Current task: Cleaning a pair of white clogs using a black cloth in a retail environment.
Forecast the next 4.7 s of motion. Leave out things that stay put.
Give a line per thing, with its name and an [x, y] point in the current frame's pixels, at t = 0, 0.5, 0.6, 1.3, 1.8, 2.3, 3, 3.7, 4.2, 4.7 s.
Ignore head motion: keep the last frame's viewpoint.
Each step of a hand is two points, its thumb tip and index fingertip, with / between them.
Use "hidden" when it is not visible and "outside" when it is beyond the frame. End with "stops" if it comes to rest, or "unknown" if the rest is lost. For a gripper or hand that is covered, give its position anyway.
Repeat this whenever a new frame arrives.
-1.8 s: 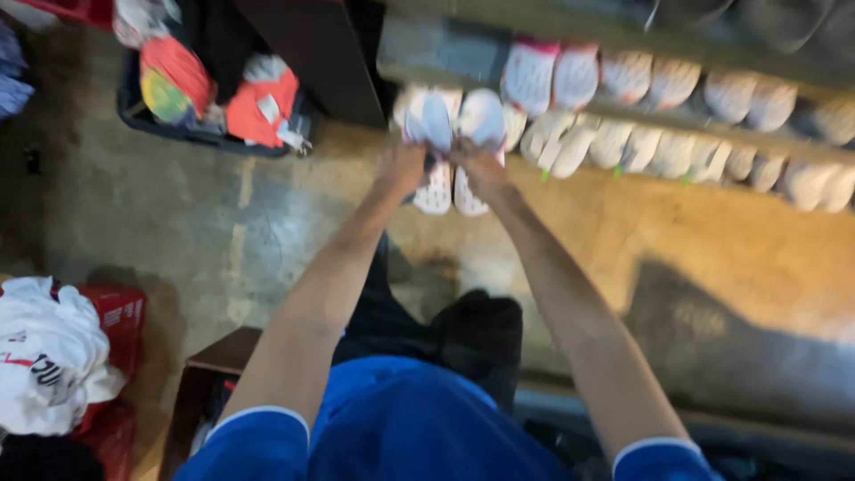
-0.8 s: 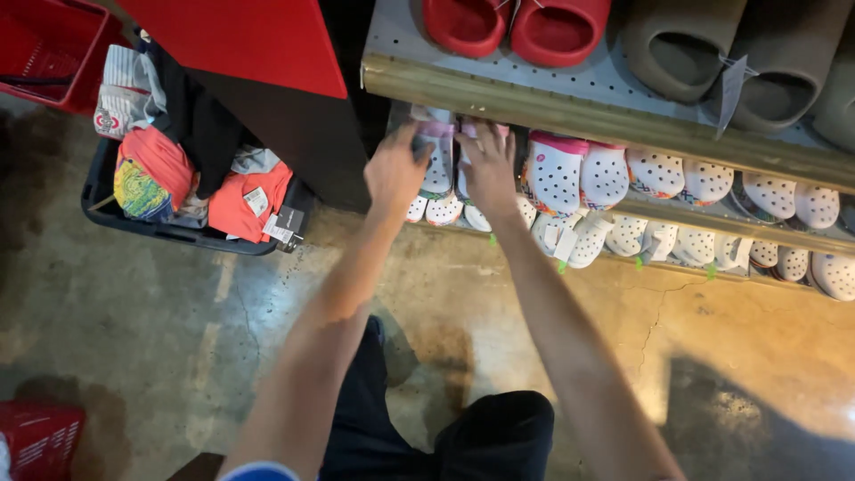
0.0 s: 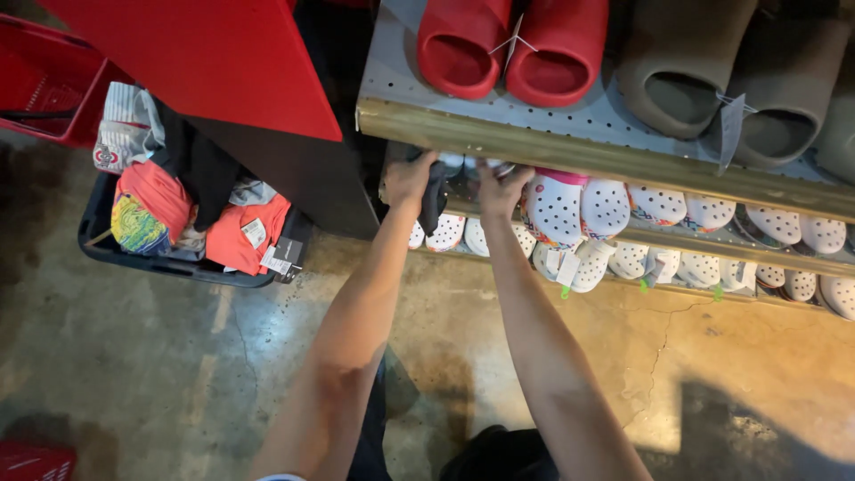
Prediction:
pair of white clogs with pink straps: [578, 207] [578, 207] [578, 207] [609, 191] [597, 250] outside hidden hidden hidden hidden
black cloth: [433, 198] [448, 224] [478, 234] [549, 255] [506, 333] outside [796, 345] [797, 141] outside outside
left hand: [437, 155]/[415, 169] [462, 185]/[436, 204] [491, 189]/[468, 203] [559, 204]/[547, 209] [516, 277]/[506, 278] [595, 412]/[580, 389] outside/[836, 172] outside outside outside
right hand: [484, 157]/[522, 148] [480, 194]/[497, 194] [494, 206]/[504, 206] [599, 193]/[598, 203] [565, 275]/[572, 270] [672, 404]/[665, 385] outside outside outside unknown

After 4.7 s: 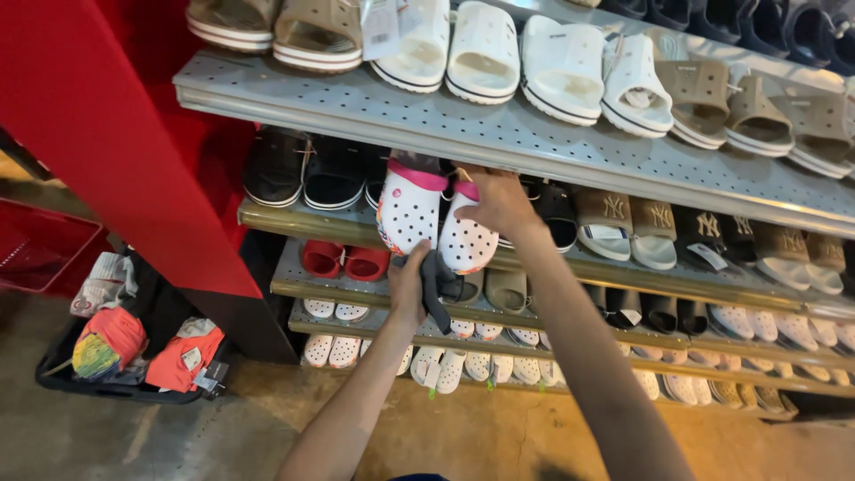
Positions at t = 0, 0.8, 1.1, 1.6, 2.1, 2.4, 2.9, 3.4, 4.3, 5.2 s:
pair of white clogs with pink straps: [438, 214] [448, 239] [450, 265] [463, 271] [479, 302] [499, 309] [529, 319] [522, 319] [528, 338] [517, 336]
black cloth: [437, 287] [387, 341] [421, 212] [449, 291] [436, 274] [459, 285] [523, 291] [520, 354] [497, 369] [519, 328]
left hand: [423, 242]/[427, 242] [427, 301]/[422, 289] [444, 233]/[411, 205] [420, 287]/[444, 261] [450, 284]/[440, 247] [475, 282]/[461, 249] [515, 330]/[539, 309] [515, 380]/[543, 363] [478, 378]/[516, 355] [506, 355]/[532, 321]
right hand: [457, 210]/[461, 151] [459, 235]/[449, 222] [450, 265]/[447, 253] [471, 282]/[466, 267] [480, 314]/[484, 302] [499, 337]/[519, 301] [512, 345]/[531, 323] [528, 346]/[540, 320] [531, 354]/[550, 325] [507, 352]/[506, 340]

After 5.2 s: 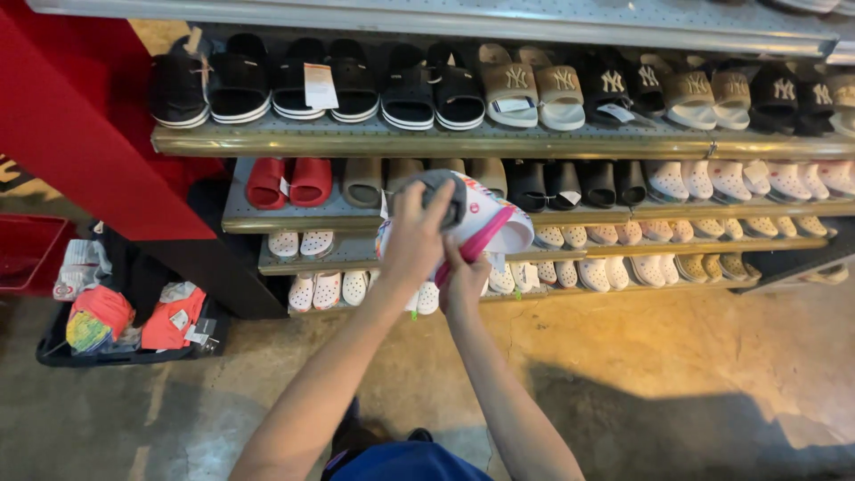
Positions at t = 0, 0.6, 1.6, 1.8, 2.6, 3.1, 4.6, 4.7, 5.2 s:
pair of white clogs with pink straps: [461, 224] [449, 240] [470, 259] [470, 252] [474, 249] [501, 239] [516, 252] [509, 263] [506, 280]
black cloth: [442, 198] [468, 218] [436, 224] [465, 257] [468, 269] [440, 274] [500, 267] [475, 270] [449, 241]
left hand: [438, 228]/[451, 186] [461, 240]/[486, 210] [416, 243]/[449, 227] [448, 267]/[473, 249] [463, 265]/[494, 252] [449, 298]/[469, 272] [471, 282]/[498, 246] [455, 287]/[483, 260] [442, 265]/[463, 232]
right hand: [453, 239]/[453, 231] [444, 260]/[443, 254] [459, 269]/[461, 268] [463, 265]/[470, 273] [476, 273]/[479, 252] [521, 249]/[525, 231] [534, 252]/[511, 234] [517, 251]/[497, 239] [536, 262]/[515, 241]

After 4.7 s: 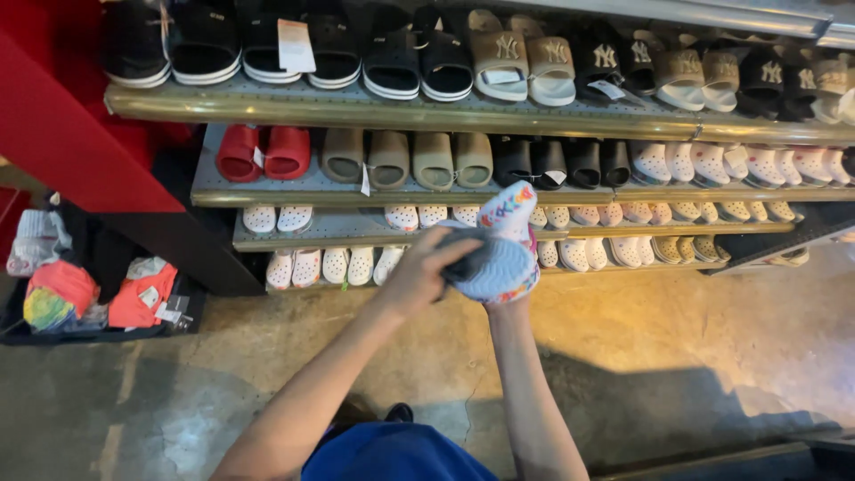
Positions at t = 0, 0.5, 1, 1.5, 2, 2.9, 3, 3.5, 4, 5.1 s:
pair of white clogs with pink straps: [497, 246] [493, 263] [459, 278] [453, 266] [429, 277] [446, 290] [451, 293] [452, 276] [448, 277] [457, 213]
black cloth: [464, 254] [437, 223] [448, 213] [425, 216] [430, 219] [427, 222] [421, 231] [432, 256] [438, 257] [436, 285]
left hand: [443, 271]/[472, 243] [429, 248]/[452, 214] [432, 228]/[450, 194] [416, 229]/[428, 215] [430, 218]/[433, 203] [422, 237]/[438, 213] [412, 253]/[436, 232] [411, 267]/[433, 240] [416, 281]/[448, 265] [423, 305]/[448, 285]
right hand: [505, 234]/[485, 221] [524, 245]/[503, 224] [437, 289]/[446, 256] [426, 295]/[440, 276] [434, 313]/[428, 307] [448, 319]/[442, 306] [445, 313]/[451, 302] [432, 287]/[447, 273] [443, 288]/[441, 260] [538, 229]/[479, 191]

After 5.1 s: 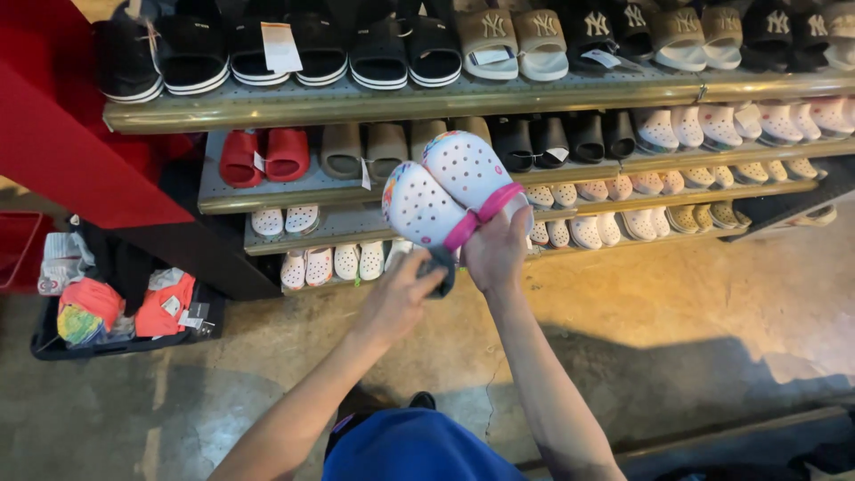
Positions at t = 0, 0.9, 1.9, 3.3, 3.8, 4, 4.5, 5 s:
pair of white clogs with pink straps: [454, 198] [438, 210] [439, 227] [397, 95] [393, 72] [389, 70] stops
black cloth: [438, 271] [455, 229] [412, 276] [354, 90] [344, 68] [342, 65] [327, 66] [312, 65]
left hand: [426, 292]/[450, 271] [437, 244]/[457, 222] [420, 288]/[423, 266] [365, 99]/[349, 76] [358, 66]/[341, 40] [348, 63]/[336, 42] [346, 66]/[335, 51] [331, 59]/[315, 53]
right hand: [536, 208]/[475, 174] [506, 224]/[458, 202] [516, 220]/[455, 198] [433, 82]/[413, 89] [420, 86]/[415, 77] [390, 90]/[398, 66] [361, 119]/[393, 53] [386, 140]/[383, 113]

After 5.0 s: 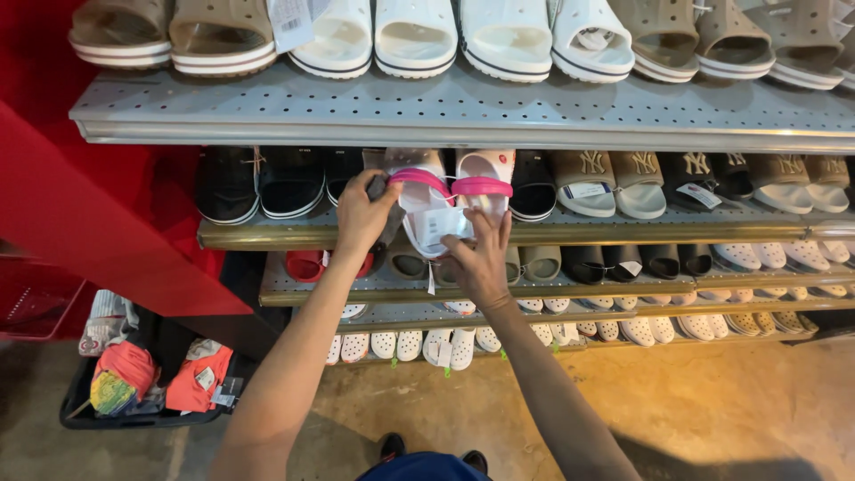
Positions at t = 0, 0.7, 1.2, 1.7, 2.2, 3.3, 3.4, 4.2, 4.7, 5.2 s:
pair of white clogs with pink straps: [448, 198] [455, 197] [452, 200] [451, 207] [452, 209] [453, 201] [465, 215] [468, 342] [478, 359] [482, 365]
black cloth: [377, 187] [432, 178] [404, 186] [429, 181] [447, 182] [376, 204] [382, 224] [443, 361] [464, 385] [408, 396]
left hand: [396, 184]/[380, 174] [429, 206]/[448, 185] [400, 200]/[390, 180] [417, 198]/[432, 154] [438, 196]/[477, 151] [442, 191]/[444, 182] [454, 211]/[454, 207] [467, 333]/[446, 317] [490, 363]/[468, 353] [434, 360]/[407, 373]
right hand: [443, 262]/[445, 240] [439, 248]/[452, 218] [458, 233]/[471, 208] [454, 206]/[472, 182] [454, 237]/[472, 215] [485, 230]/[459, 222] [502, 252]/[485, 231] [489, 340]/[456, 332] [507, 340]/[473, 333] [529, 347]/[490, 342]

